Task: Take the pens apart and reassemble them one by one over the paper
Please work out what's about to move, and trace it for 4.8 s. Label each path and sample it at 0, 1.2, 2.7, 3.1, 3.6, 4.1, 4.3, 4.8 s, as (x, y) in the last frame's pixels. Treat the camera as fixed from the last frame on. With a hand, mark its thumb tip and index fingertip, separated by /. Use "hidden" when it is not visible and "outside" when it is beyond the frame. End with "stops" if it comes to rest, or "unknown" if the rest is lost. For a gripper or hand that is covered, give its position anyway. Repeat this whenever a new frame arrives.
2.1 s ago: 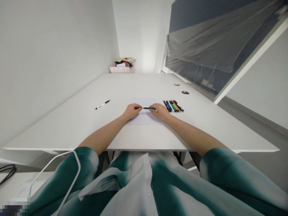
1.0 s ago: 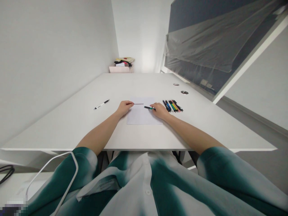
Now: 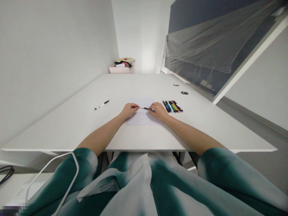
left hand: (138, 108)/(139, 108) (138, 111)/(139, 110) (131, 109)/(131, 107) (131, 109)/(131, 107) (131, 109)/(131, 106) (131, 109)/(131, 107) (132, 106)/(132, 104) (144, 114)/(145, 114)
right hand: (149, 110)/(147, 111) (147, 113)/(146, 113) (150, 111)/(151, 109) (151, 111)/(151, 109) (151, 112)/(151, 108) (152, 110)/(152, 107) (152, 108)/(151, 107) (148, 112)/(146, 112)

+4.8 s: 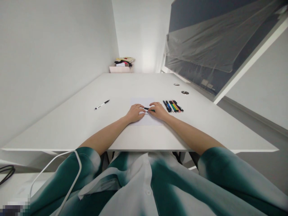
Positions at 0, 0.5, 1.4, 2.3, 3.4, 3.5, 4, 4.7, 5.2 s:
left hand: (144, 114)/(146, 114) (142, 114)/(143, 115) (141, 112)/(142, 113) (140, 110)/(141, 111) (143, 112)/(144, 111) (142, 113)/(143, 109) (138, 112)/(139, 112) (141, 111)/(143, 111) (141, 111)/(143, 111)

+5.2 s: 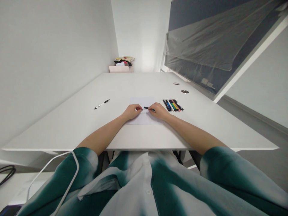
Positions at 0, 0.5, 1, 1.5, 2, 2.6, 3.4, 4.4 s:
thin ink refill: (148, 110) (148, 110) (145, 110) (145, 110) (142, 108) stops
left hand: (141, 111)/(142, 110) (141, 112)/(143, 111) (143, 111)/(145, 111) (143, 112)/(144, 113) (136, 108)/(137, 109) (134, 108)/(134, 109) (134, 108)/(134, 110) (140, 110)/(141, 110)

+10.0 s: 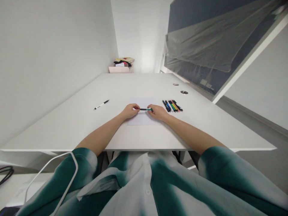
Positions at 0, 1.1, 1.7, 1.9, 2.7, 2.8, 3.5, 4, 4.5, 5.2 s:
green pen barrel with black grip: (146, 109) (146, 109) (146, 108) (147, 108) (147, 108) (147, 108) (147, 109) (146, 109) (148, 108) (149, 104)
right hand: (148, 111)/(147, 108) (149, 110)/(147, 109) (149, 110)/(147, 109) (149, 110)/(147, 107) (149, 110)/(147, 109) (149, 110)/(147, 109) (149, 110)/(146, 109) (149, 110)/(147, 109) (149, 109)/(150, 108) (159, 94)/(153, 100)

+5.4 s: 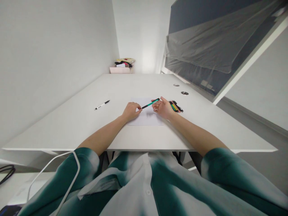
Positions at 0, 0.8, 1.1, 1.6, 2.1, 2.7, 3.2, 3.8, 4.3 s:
green pen barrel with black grip: (151, 103) (152, 104) (152, 104) (156, 105) (158, 107) (156, 108) (157, 108) (156, 107) (150, 107)
right hand: (160, 95)/(150, 102) (159, 96)/(151, 103) (160, 95)/(151, 103) (149, 105)/(148, 107) (150, 109)/(151, 110) (149, 112)/(151, 113) (150, 111)/(151, 113) (147, 108)/(149, 110) (151, 101)/(148, 107)

